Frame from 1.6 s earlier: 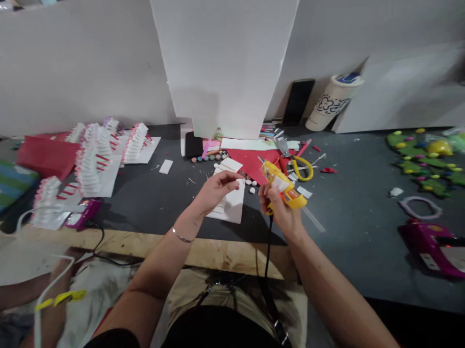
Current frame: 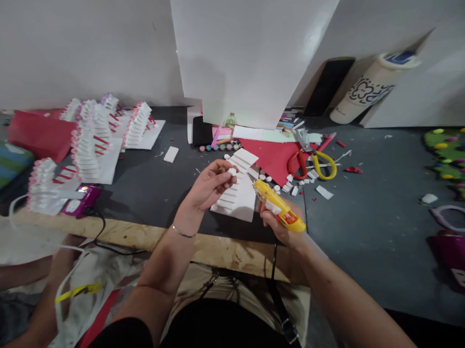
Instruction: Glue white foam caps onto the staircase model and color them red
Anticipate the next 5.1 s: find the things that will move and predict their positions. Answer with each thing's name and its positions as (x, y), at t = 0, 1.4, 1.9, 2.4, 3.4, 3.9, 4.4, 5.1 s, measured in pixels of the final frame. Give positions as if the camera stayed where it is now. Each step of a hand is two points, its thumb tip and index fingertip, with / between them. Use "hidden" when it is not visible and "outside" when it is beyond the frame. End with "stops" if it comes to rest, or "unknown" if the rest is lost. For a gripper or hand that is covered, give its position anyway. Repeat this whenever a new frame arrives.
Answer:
yellow hot glue gun: (278, 205) (268, 206) (268, 206) (268, 206) (305, 198) (306, 189) stops
small white foam cap: (232, 172) (240, 175) (238, 174) (240, 175) (222, 163) (223, 175) stops
left hand: (234, 176)/(229, 171) (242, 177)/(237, 176) (241, 177)/(236, 175) (241, 177)/(236, 176) (224, 166)/(221, 161) (221, 178)/(227, 176) (221, 178)/(227, 173) (222, 175)/(221, 174)
right hand: (260, 210)/(258, 216) (247, 213)/(262, 218) (247, 212)/(262, 218) (247, 211)/(262, 218) (281, 201)/(278, 214) (289, 192)/(278, 203) stops

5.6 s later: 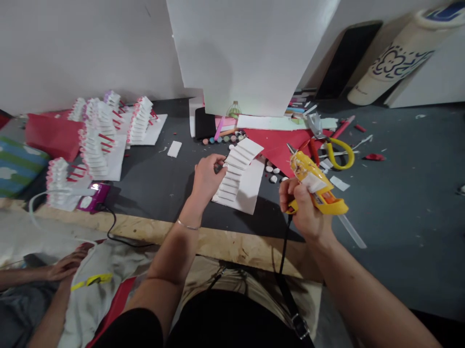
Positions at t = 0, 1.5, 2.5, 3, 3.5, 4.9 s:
yellow hot glue gun: (315, 182) (309, 181) (349, 164) (320, 177) (299, 193) (283, 200)
left hand: (224, 171)/(226, 164) (216, 162)/(218, 159) (272, 179)/(276, 179) (254, 154)/(257, 169) (252, 170)/(250, 164) (249, 169)/(250, 169)
right hand: (293, 186)/(284, 196) (292, 184)/(283, 196) (336, 162)/(312, 178) (301, 180)/(289, 193) (275, 198)/(274, 207) (260, 208)/(264, 212)

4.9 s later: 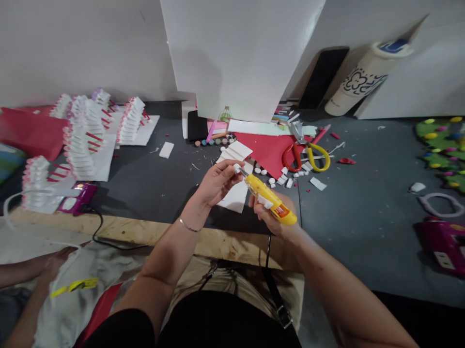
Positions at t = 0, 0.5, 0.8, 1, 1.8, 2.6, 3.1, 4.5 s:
yellow hot glue gun: (270, 198) (285, 189) (282, 190) (274, 197) (268, 197) (270, 196) (270, 196) (298, 189)
small white foam cap: (237, 168) (238, 169) (235, 164) (235, 164) (237, 167) (236, 165) (236, 165) (221, 157)
left hand: (238, 169)/(240, 170) (246, 175)/(240, 172) (241, 168)/(232, 166) (240, 166)/(235, 163) (241, 174)/(237, 165) (239, 172)/(235, 164) (240, 172)/(237, 165) (222, 163)/(220, 161)
right hand: (249, 206)/(253, 210) (267, 193)/(266, 205) (260, 196)/(261, 206) (252, 202)/(253, 208) (247, 203)/(256, 210) (248, 200)/(256, 210) (249, 201)/(258, 210) (281, 194)/(272, 200)

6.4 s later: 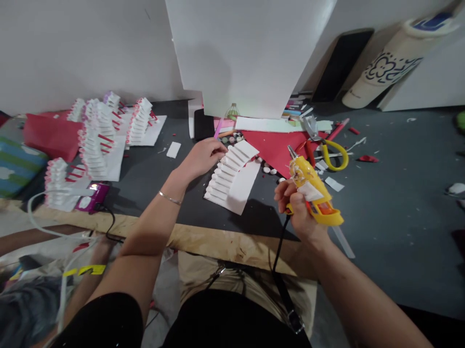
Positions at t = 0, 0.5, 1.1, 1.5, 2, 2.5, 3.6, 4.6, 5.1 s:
yellow hot glue gun: (313, 190) (293, 187) (290, 188) (292, 190) (294, 189) (295, 188) (351, 168) (277, 200) (286, 194)
left hand: (222, 156)/(225, 158) (227, 162)/(225, 155) (225, 162)/(226, 153) (218, 155)/(221, 156) (221, 159)/(222, 160) (222, 162)/(221, 163) (270, 168)/(272, 174) (245, 170)/(245, 165) (245, 169)/(241, 163)
right hand: (290, 193)/(285, 204) (272, 191)/(272, 199) (270, 193)/(270, 199) (273, 193)/(271, 201) (274, 192)/(272, 200) (275, 192)/(273, 203) (338, 170)/(307, 179) (258, 210)/(259, 212) (266, 202)/(264, 207)

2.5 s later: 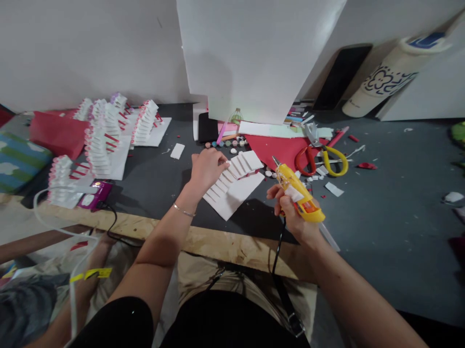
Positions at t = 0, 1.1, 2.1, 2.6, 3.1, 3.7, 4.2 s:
yellow hot glue gun: (297, 191) (352, 173) (280, 202) (288, 196) (285, 197) (281, 198) (279, 199)
left hand: (225, 164)/(224, 165) (273, 172)/(274, 177) (250, 172)/(249, 167) (249, 172)/(245, 165) (245, 164)/(250, 166) (249, 165)/(250, 169) (252, 173)/(248, 169)
right hand: (278, 195)/(276, 205) (340, 174)/(310, 183) (262, 211)/(262, 213) (269, 204)/(266, 209) unknown

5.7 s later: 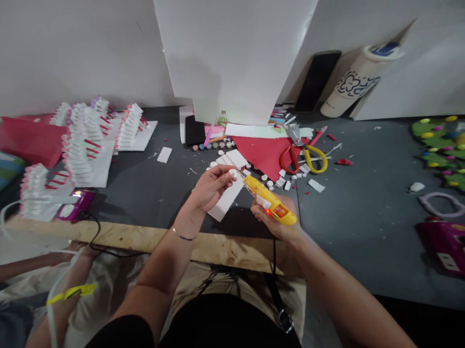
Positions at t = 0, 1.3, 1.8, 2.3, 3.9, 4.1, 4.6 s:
yellow hot glue gun: (269, 198) (291, 195) (290, 195) hidden (334, 173) (323, 175) (269, 199)
small white foam cap: (232, 173) (220, 157) (217, 159) (218, 159) hidden hidden hidden
small white foam cap: hidden hidden hidden hidden hidden (259, 168) (231, 165)
left hand: (237, 174)/(233, 172) (221, 163)/(220, 160) (218, 159)/(214, 162) (217, 160)/(216, 161) (265, 177)/(269, 180) (256, 169)/(261, 168) (232, 162)/(233, 166)
right hand: (246, 206)/(256, 212) (269, 199)/(266, 209) (269, 200)/(267, 208) unknown

